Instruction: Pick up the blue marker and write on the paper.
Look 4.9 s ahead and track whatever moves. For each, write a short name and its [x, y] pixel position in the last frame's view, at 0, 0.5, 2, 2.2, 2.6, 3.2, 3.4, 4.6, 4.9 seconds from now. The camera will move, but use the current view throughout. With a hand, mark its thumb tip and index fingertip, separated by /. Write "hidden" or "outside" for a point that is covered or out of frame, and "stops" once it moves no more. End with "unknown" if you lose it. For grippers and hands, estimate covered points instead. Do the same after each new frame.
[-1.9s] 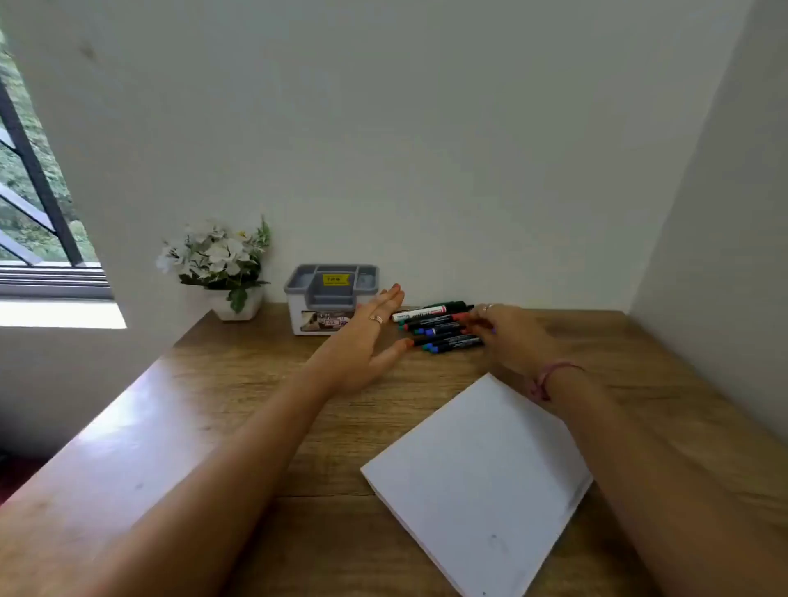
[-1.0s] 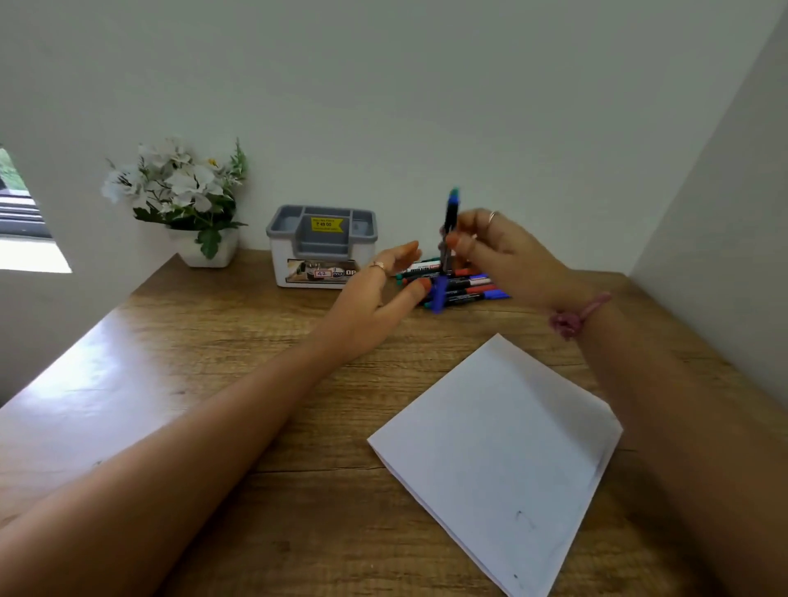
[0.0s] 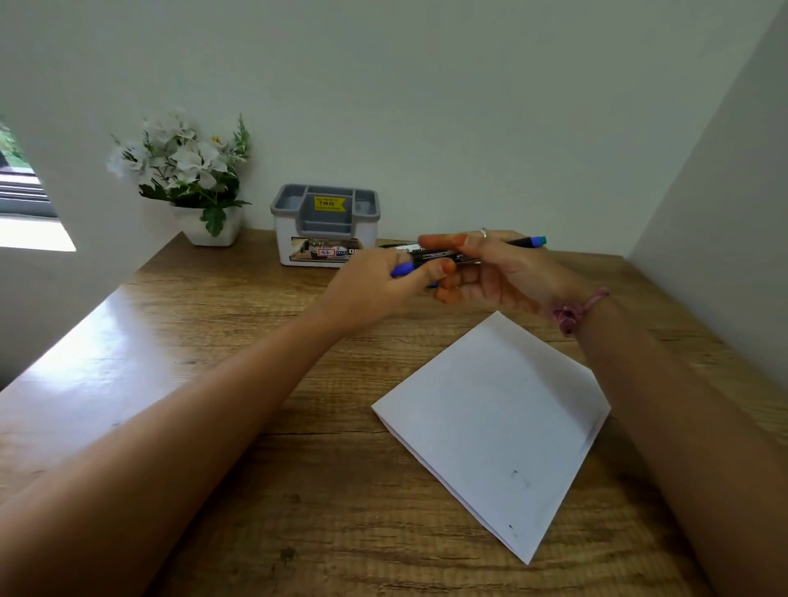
black marker with blue cap: [468, 254] [518, 306] [497, 350] [498, 352] [496, 351] [500, 348] [500, 348] [496, 343] [512, 326]
white paper: [495, 422] [495, 422] [532, 393] stops
blue marker cap: [403, 268] [395, 285] [441, 324] stops
left hand: [448, 265]/[407, 292] [430, 336]/[424, 301] [460, 391]/[460, 337] [456, 393]/[462, 324] [457, 396]/[452, 326] [456, 395]/[454, 310] [459, 396]/[456, 316] [451, 387]/[454, 317] [450, 391]/[452, 326]
right hand: [455, 241]/[421, 248] [473, 310]/[461, 301] [459, 395]/[454, 399] [459, 399]/[451, 402] [456, 400]/[455, 404] [458, 396]/[456, 399] [457, 394]/[454, 398] [453, 388]/[455, 393] [469, 361]/[467, 366]

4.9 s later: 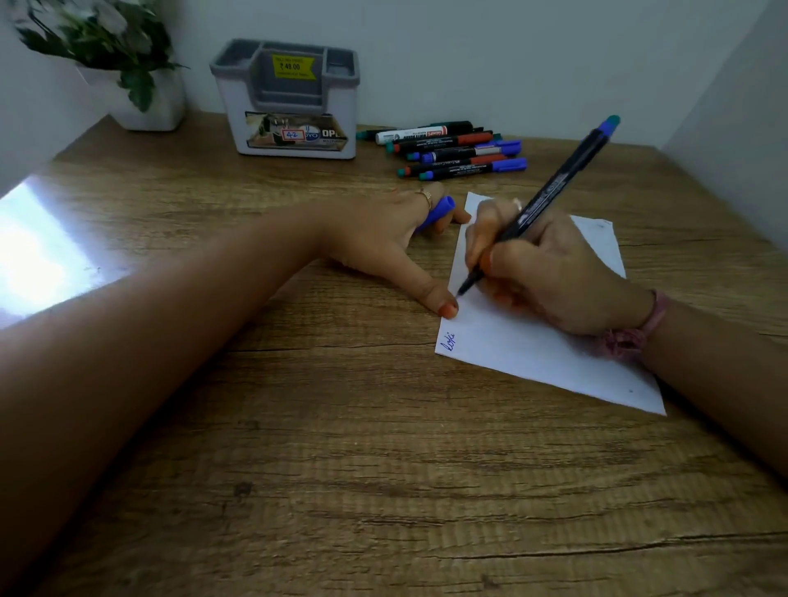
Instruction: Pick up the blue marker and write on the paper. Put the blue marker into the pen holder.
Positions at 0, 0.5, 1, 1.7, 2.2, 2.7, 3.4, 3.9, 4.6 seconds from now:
black marker with blue cap: [539, 204] [589, 156] [540, 169] [484, 165] [479, 123] outside [241, 20] stops
black marker with blue cap: [473, 169] [473, 169] [473, 169] [473, 169] [473, 169] [473, 169] [473, 169] [473, 169] [492, 156]
blue marker cap: [436, 213] [430, 196] [442, 190] [412, 153] [434, 67] outside outside outside outside
left hand: [449, 300]/[453, 225] [468, 215]/[444, 220] [440, 179]/[441, 220] [444, 165]/[452, 149] [458, 99]/[430, 69] outside [244, 1]/outside [441, 60]/[443, 48] [474, 144]/[466, 136]
right hand: [476, 258]/[474, 264] [531, 163]/[530, 152] [499, 180]/[493, 164] [509, 166]/[507, 170] [508, 163]/[482, 189] [458, 242]/[442, 238] [464, 241]/[439, 238] [463, 241]/[440, 237] [480, 219]/[464, 198]

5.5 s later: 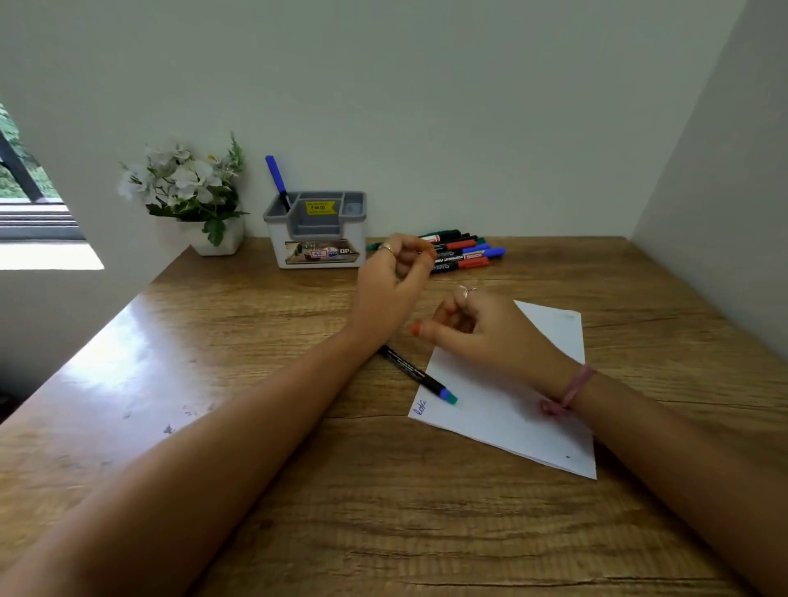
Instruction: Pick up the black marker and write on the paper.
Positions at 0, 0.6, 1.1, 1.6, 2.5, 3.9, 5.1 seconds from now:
black marker with blue cap: [411, 370] [491, 262] [487, 286] [494, 299] [468, 321] [469, 315] [482, 294]
left hand: [429, 254]/[432, 249] [458, 272]/[465, 278] [471, 299]/[472, 274] [441, 352]/[461, 323] [431, 367]/[453, 320] [441, 352]/[450, 335] [440, 355]/[455, 326]
right hand: [413, 324]/[429, 327] [483, 262]/[473, 262] [487, 262]/[458, 275] [463, 326]/[459, 327] [428, 367]/[427, 369] [427, 362]/[430, 364] [439, 329]/[439, 333]

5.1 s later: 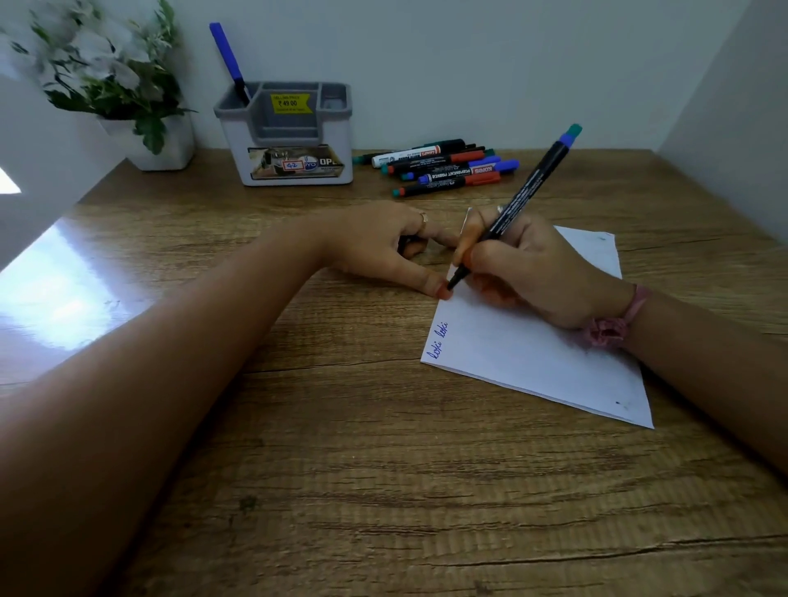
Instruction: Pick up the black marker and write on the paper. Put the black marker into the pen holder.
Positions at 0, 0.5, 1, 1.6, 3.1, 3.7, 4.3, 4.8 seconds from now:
black marker with blue cap: [516, 204] [552, 197] [513, 203] [490, 171] [357, 100] [198, 3] [221, 68] [235, 74]
blue marker cap: hidden [408, 213] [418, 210] [396, 156] [311, 43] outside [206, 37] [225, 50]
left hand: [457, 286]/[473, 250] [461, 253]/[458, 172] [469, 255]/[474, 167] [406, 164]/[413, 141] [320, 48]/[312, 38] outside [220, 39]/[192, 17] [228, 49]/[194, 27]
right hand: [456, 253]/[458, 257] [508, 193]/[474, 193] [481, 199]/[486, 200] [514, 177]/[517, 162] [444, 261]/[437, 228] [442, 259]/[430, 242] stops

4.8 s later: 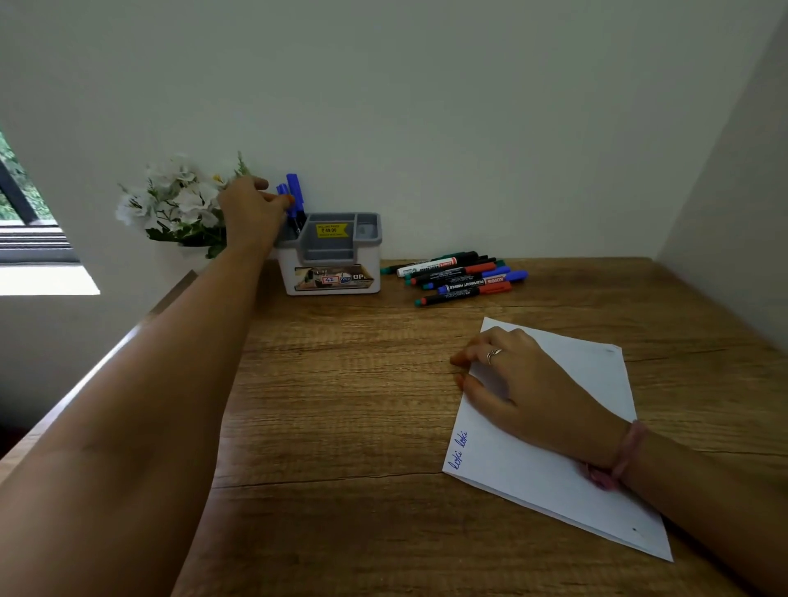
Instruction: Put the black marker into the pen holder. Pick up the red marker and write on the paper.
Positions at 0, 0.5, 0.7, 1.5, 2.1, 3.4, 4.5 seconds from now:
black marker with red cap: [463, 294] [463, 294] [463, 294] [481, 280] [579, 297] [600, 332] [513, 356]
red marker cap: [495, 288] [495, 288] [495, 288] [487, 307] [514, 300] [446, 317] [450, 325]
left hand: [286, 195]/[262, 180] [351, 170]/[341, 160] [451, 258]/[443, 253] [471, 251]/[475, 236] [519, 322]/[504, 319] [470, 388]/[476, 341] [456, 393]/[464, 329]
right hand: [458, 372]/[444, 351] [459, 374]/[446, 354] [458, 372]/[449, 356] [499, 319]/[496, 289] [548, 267]/[517, 287] [525, 351]/[511, 348] [465, 403]/[473, 404]

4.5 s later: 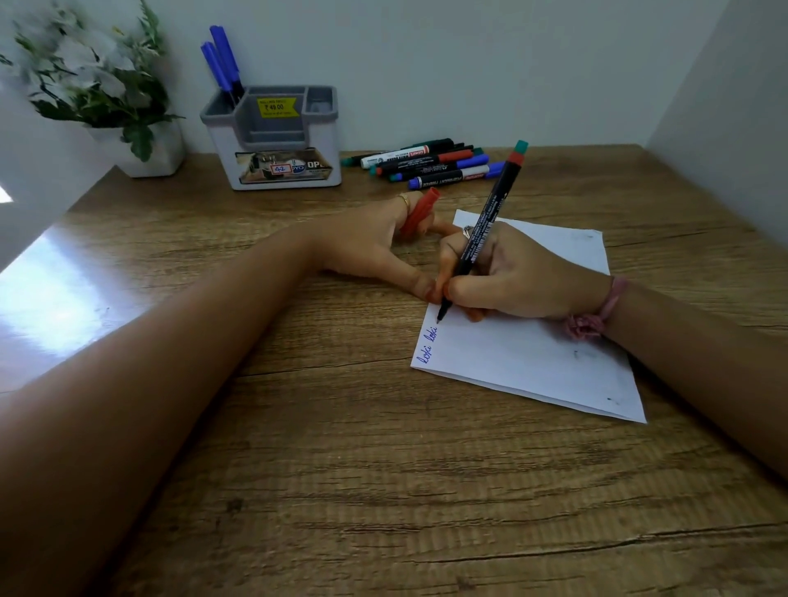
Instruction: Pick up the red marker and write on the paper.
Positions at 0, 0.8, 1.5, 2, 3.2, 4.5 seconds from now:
black marker with red cap: [484, 230] [484, 229] [485, 227] [482, 222] [492, 213] [499, 187]
red marker cap: [419, 213] [419, 209] [419, 210] [419, 210] [419, 210] [424, 192]
left hand: [424, 284]/[433, 217] [437, 286]/[442, 214] [436, 284]/[443, 215] [429, 285]/[441, 216] [437, 287]/[442, 219] [461, 193]/[448, 197]
right hand: [432, 288]/[440, 289] [438, 285]/[441, 289] [431, 284]/[440, 287] [431, 277]/[434, 282] [443, 265]/[446, 269] [499, 167]/[462, 171]

